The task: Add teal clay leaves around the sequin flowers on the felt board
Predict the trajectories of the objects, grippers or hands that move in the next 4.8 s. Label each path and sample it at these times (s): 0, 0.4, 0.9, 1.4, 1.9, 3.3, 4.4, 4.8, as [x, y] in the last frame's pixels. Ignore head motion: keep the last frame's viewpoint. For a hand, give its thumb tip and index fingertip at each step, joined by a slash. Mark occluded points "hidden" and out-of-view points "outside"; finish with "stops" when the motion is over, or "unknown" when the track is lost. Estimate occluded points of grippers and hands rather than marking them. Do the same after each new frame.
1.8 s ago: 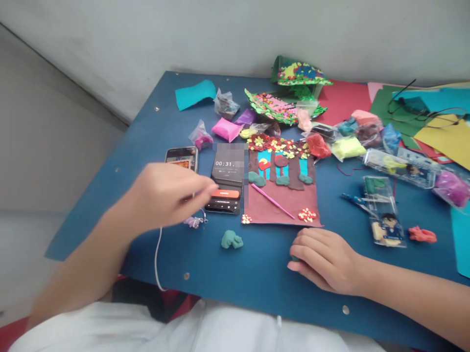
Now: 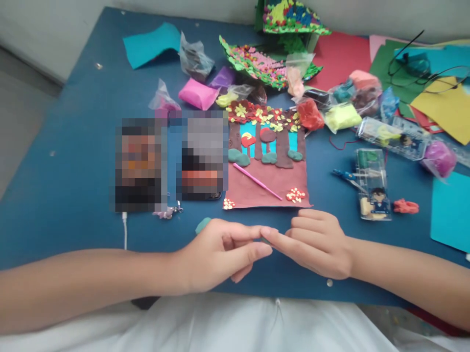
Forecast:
small teal clay leaf: [270, 238] [265, 243] hidden hidden hidden [273, 246] stops
left hand: [269, 247]/[280, 257] [266, 255]/[280, 256] [258, 248]/[265, 256] [213, 223]/[196, 243] [227, 227]/[199, 247] [273, 257]/[284, 245] [276, 262]/[278, 254] [276, 252]/[271, 251]
right hand: [282, 244]/[264, 232] [275, 250]/[265, 238] [275, 261]/[271, 251] [284, 265]/[270, 258] [280, 266]/[274, 257] [281, 255]/[274, 249] [277, 257]/[269, 243] [277, 253]/[270, 240]

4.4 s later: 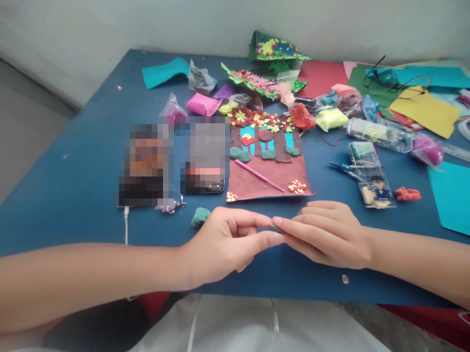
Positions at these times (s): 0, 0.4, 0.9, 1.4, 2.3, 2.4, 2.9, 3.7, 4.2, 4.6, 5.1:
small teal clay leaf: [277, 229] [278, 224] [277, 225] [277, 225] [277, 231] [277, 234] [278, 235] [264, 231] [240, 215] [226, 206] [214, 197]
left hand: [283, 237]/[285, 236] [282, 224]/[277, 229] [280, 223]/[271, 226] [280, 225]/[269, 228] [277, 227]/[272, 235] [278, 229]/[273, 237] [272, 238]/[273, 241] [276, 272]/[259, 246] [254, 246]/[238, 230] stops
right hand: [283, 234]/[275, 220] [284, 230]/[275, 217] [287, 229]/[279, 222] [288, 230]/[282, 227] [284, 240]/[282, 231] [282, 238]/[281, 226] [285, 243]/[276, 233] [282, 227]/[277, 231] [217, 193]/[222, 198] [214, 194]/[219, 199] [218, 198]/[222, 201]

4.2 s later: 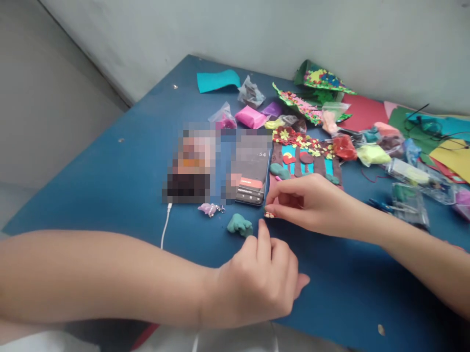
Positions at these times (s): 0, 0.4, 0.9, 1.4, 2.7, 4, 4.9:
teal clay lump: [239, 225] [239, 225] [239, 225] [239, 225] [239, 225] [248, 240] [253, 247]
small teal clay leaf: [301, 239] [282, 225] [264, 212] stops
left hand: [305, 272]/[282, 250] [305, 277]/[283, 250] [307, 274]/[282, 249] [309, 273]/[285, 249] [311, 273]/[283, 249] [324, 333]/[293, 290] [319, 321]/[292, 294]
right hand: [270, 209]/[273, 215] [267, 209]/[269, 215] [267, 213]/[269, 217] [274, 207]/[263, 212] [280, 208]/[264, 213] [255, 244]/[263, 246] [273, 254]/[279, 266]

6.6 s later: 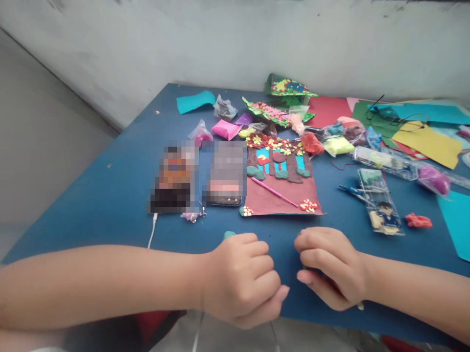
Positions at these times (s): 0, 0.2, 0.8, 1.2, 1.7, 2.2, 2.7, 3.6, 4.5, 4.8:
small teal clay leaf: hidden [290, 264] [300, 285] hidden hidden hidden hidden [293, 301] hidden hidden
left hand: [282, 286]/[257, 292] [282, 280]/[257, 289] [293, 308]/[289, 293] [291, 279]/[282, 293] [291, 277]/[288, 272] [283, 268]/[289, 274] [290, 275]/[291, 274] [298, 309]/[282, 296] [294, 311]/[284, 296] [295, 307]/[282, 293]
right hand: [300, 272]/[300, 274] [293, 267]/[289, 268] [307, 289]/[297, 281] [296, 281]/[287, 271] [311, 286]/[289, 271] [301, 273]/[291, 267] [311, 287]/[291, 273] [307, 297]/[291, 276] [300, 310]/[291, 289] [298, 304]/[292, 291]

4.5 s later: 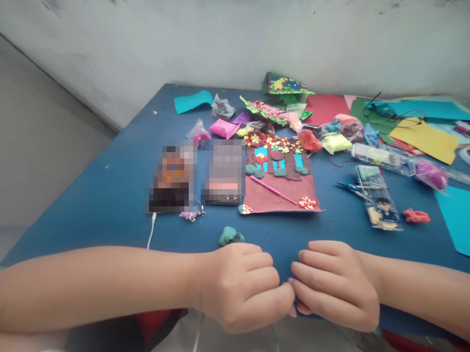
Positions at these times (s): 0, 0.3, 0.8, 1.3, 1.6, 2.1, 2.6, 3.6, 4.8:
small teal clay leaf: hidden hidden [292, 289] hidden hidden hidden hidden hidden [234, 211]
left hand: [294, 307]/[284, 292] [294, 302]/[281, 290] [291, 293]/[278, 278] [289, 292]/[286, 279] [282, 297]/[285, 292] [296, 298]/[283, 293] [299, 297]/[271, 286] [268, 259]/[252, 242] [270, 258]/[254, 236]
right hand: [299, 305]/[291, 286] [297, 299]/[291, 287] [303, 293]/[296, 284] [299, 297]/[295, 286] [307, 302]/[292, 291] [300, 302]/[288, 281] [309, 304]/[292, 305] [239, 205]/[239, 213] [243, 208]/[235, 211]

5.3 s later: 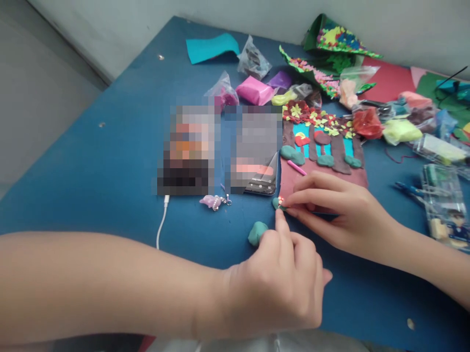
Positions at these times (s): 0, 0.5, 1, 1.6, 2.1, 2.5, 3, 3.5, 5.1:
teal clay lump: [258, 233] [258, 233] [258, 233] [258, 233] [258, 233] [258, 233] [258, 233] [265, 235] [269, 245]
left hand: [324, 271]/[298, 244] [329, 271]/[299, 247] [329, 270]/[299, 245] [336, 323]/[303, 285] [324, 351]/[291, 315] [333, 296]/[302, 264] [335, 341]/[298, 293] outside/[299, 298] outside/[303, 296]
right hand: [294, 207]/[283, 208] [295, 206]/[283, 208] [296, 204]/[287, 208] [308, 208]/[295, 207] [298, 240]/[281, 226] [297, 209]/[288, 206] [304, 216]/[290, 209] [290, 239]/[283, 243] [317, 262]/[289, 252]

